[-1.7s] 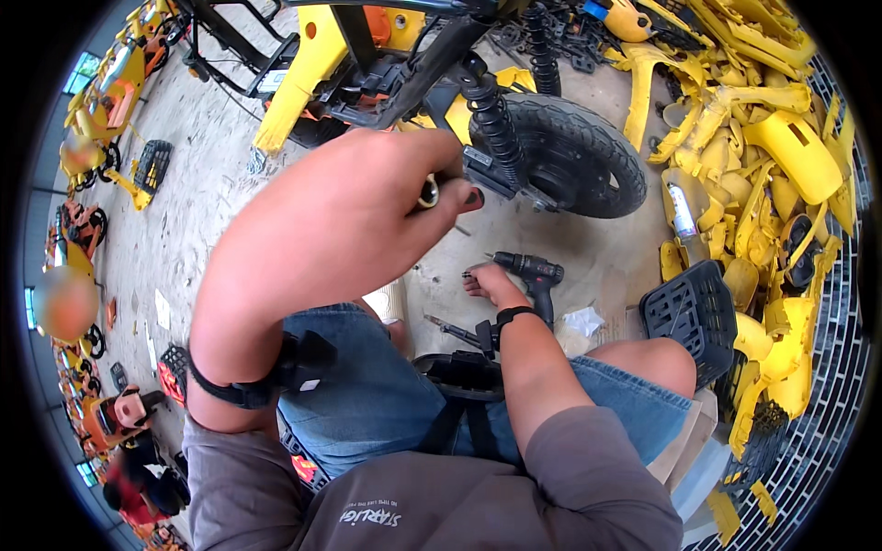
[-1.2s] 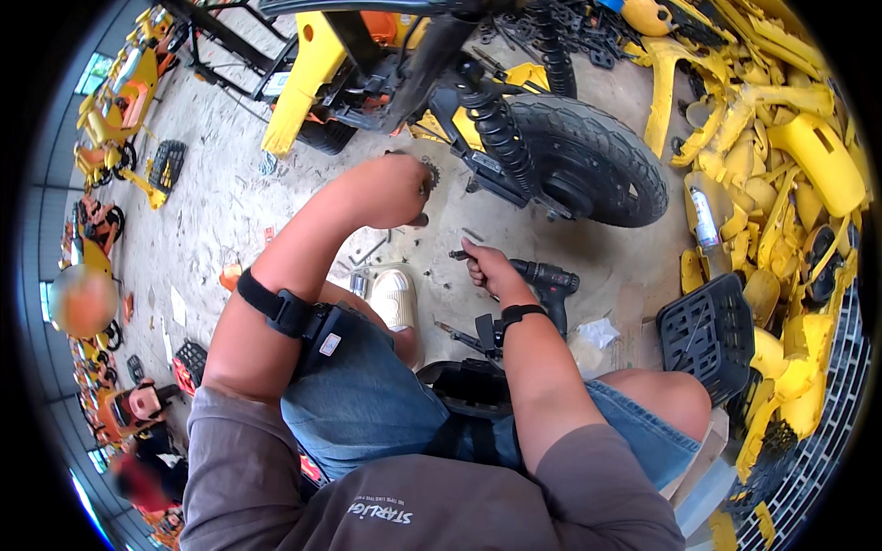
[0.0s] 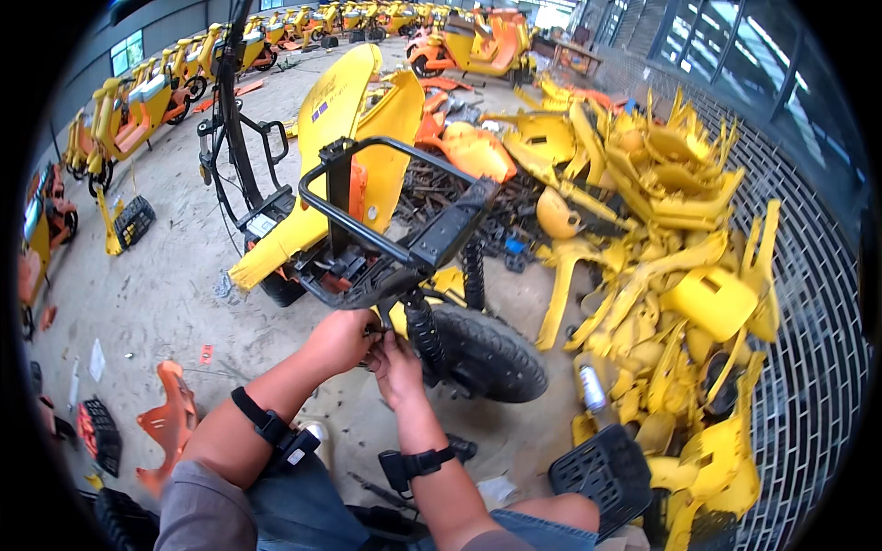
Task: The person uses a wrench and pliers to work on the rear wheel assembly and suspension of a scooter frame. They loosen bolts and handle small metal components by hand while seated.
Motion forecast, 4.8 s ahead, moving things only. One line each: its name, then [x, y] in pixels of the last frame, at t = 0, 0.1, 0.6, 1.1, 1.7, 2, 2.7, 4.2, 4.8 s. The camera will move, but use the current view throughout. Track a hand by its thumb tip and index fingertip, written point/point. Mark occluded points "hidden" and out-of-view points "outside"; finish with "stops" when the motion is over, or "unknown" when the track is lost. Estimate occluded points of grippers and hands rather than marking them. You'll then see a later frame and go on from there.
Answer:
left hand: [377, 339]/[375, 332] [380, 342]/[379, 334] [378, 343]/[373, 337] [381, 335]/[375, 335] [390, 354]/[389, 348] [394, 350]/[391, 347] [387, 345]/[380, 343] [388, 350]/[381, 347] [392, 346]/[389, 342]
right hand: [391, 334]/[379, 327] [396, 336]/[384, 329] [393, 347]/[389, 337] [394, 343]/[393, 337] [413, 335]/[401, 370] [421, 329]/[388, 335] [409, 338]/[386, 349] [404, 351]/[383, 358] [415, 348]/[394, 400]

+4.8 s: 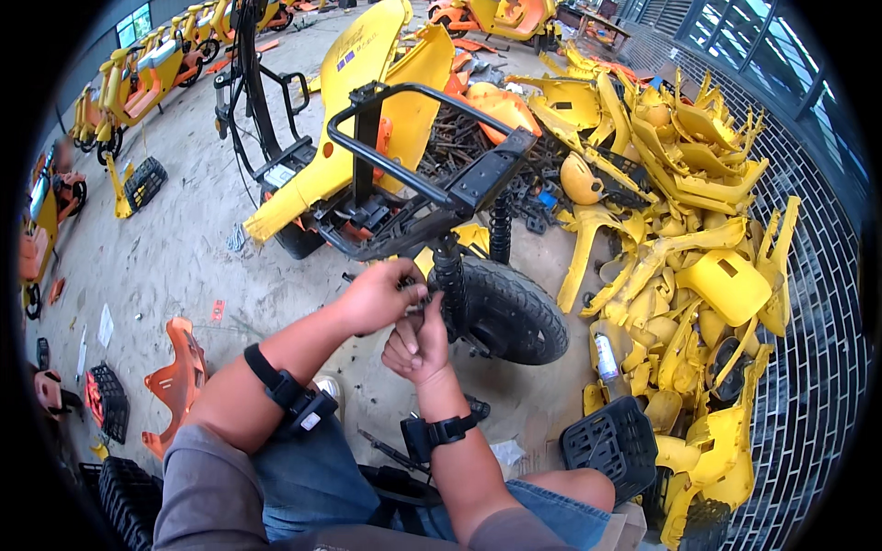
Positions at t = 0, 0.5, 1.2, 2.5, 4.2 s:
ratchet wrench with red and black handle: hidden [405, 329] [387, 319] [377, 345] [376, 318]
small dark bolt: hidden [417, 283] [406, 304] hidden hidden
left hand: [421, 291]/[418, 286] [408, 258]/[407, 279] [387, 239]/[387, 254] [412, 246]/[404, 259] [384, 242]/[379, 250]
right hand: [444, 294]/[421, 348] [411, 291]/[424, 278] [418, 299]/[420, 307] [364, 352]/[364, 358] [378, 294]/[372, 296]

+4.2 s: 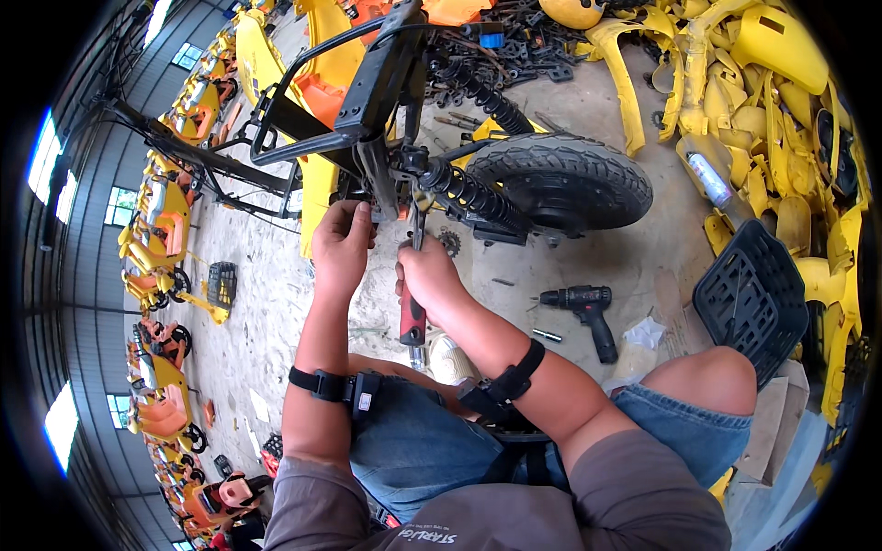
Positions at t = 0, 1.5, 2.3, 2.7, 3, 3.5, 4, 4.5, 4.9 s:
ratchet wrench with red and black handle: [415, 273] [474, 216] [456, 219] [445, 226] [436, 234] [444, 260] [458, 239] [456, 224] [433, 233]
left hand: [366, 205]/[370, 213] [379, 212]/[371, 198] [372, 216]/[356, 177] [373, 213]/[356, 177] [379, 206]/[358, 175] stops
right hand: [400, 250]/[401, 254] [442, 219]/[429, 208] [428, 223]/[420, 218] [421, 220]/[418, 224] [420, 225]/[426, 221] [432, 253]/[434, 236] [436, 241]/[433, 234] [433, 224]/[430, 217] [415, 236]/[415, 230]

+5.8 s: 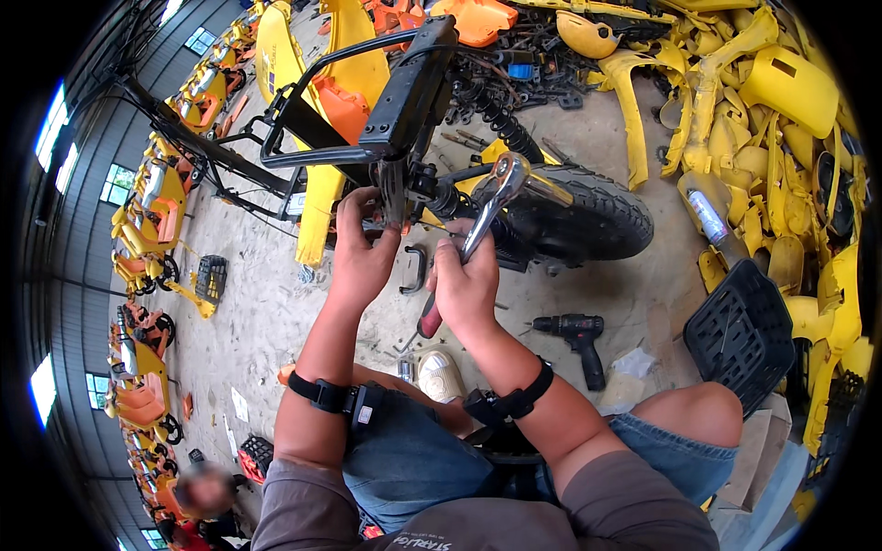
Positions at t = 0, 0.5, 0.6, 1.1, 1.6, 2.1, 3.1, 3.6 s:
ratchet wrench with red and black handle: [470, 245] [502, 244] [525, 212] [606, 154] [567, 180] [534, 153] [527, 147] [544, 124]
left hand: [395, 226]/[379, 192] [417, 227]/[386, 189] [423, 228]/[392, 190] [423, 242]/[385, 195] [431, 256]/[396, 206] [423, 258]/[399, 210] [419, 263]/[403, 214] [408, 264]/[393, 218]
right hand: [445, 242]/[451, 228] [490, 211]/[483, 219] [519, 151]/[506, 178] [561, 173]/[583, 158] [531, 190]/[540, 183] [504, 163]/[510, 157] [494, 151]/[493, 146] [512, 133]/[514, 122]

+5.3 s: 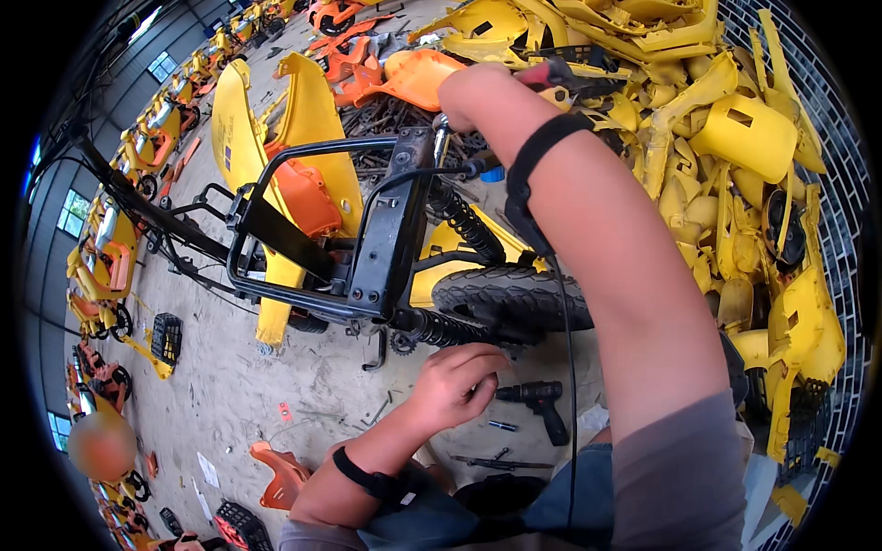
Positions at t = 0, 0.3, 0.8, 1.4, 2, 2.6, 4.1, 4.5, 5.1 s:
ratchet wrench with red and black handle: [496, 94] [480, 78] [518, 127] [507, 169] [506, 169] [499, 142] [504, 159] [491, 177] [515, 130]
left hand: [488, 373]/[502, 366] [478, 374]/[494, 367] [464, 372]/[480, 364] [472, 357]/[489, 344] [443, 226]/[421, 217] [412, 192]/[412, 210] [419, 194]/[404, 198] [420, 197]/[404, 201] [402, 192]/[405, 201]
right hand: [462, 121]/[466, 106] [443, 111]/[427, 91] [487, 143]/[488, 133] [481, 164]/[478, 153] [498, 169]/[503, 163] [508, 141]/[505, 144] [551, 186]/[543, 164] [527, 214]/[523, 193] [564, 147]/[555, 135]

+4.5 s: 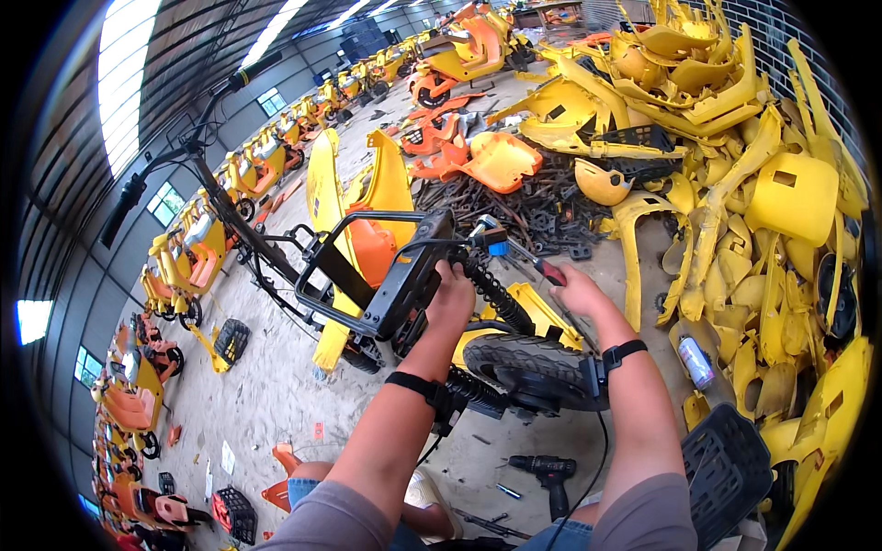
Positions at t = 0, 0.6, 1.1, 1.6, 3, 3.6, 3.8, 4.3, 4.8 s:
ratchet wrench with red and black handle: [526, 255] [530, 212] [536, 256] [571, 278] [678, 284] [542, 297] [525, 278] [614, 298] [679, 344]
left hand: [458, 265]/[448, 268] [449, 260]/[453, 269] [454, 260]/[447, 263] [453, 259]/[445, 260] [459, 447]/[465, 435] [433, 444]/[445, 429] [429, 425]/[436, 415] [455, 453]/[456, 440] [482, 421]/[484, 402]
right hand: [555, 290]/[556, 271] [574, 227]/[566, 216] [565, 285]/[561, 258] [580, 281]/[579, 277] [581, 122]/[629, 114] [535, 325]/[550, 292] [522, 297]/[530, 264] [594, 309]/[607, 295] [671, 316]/[677, 319]

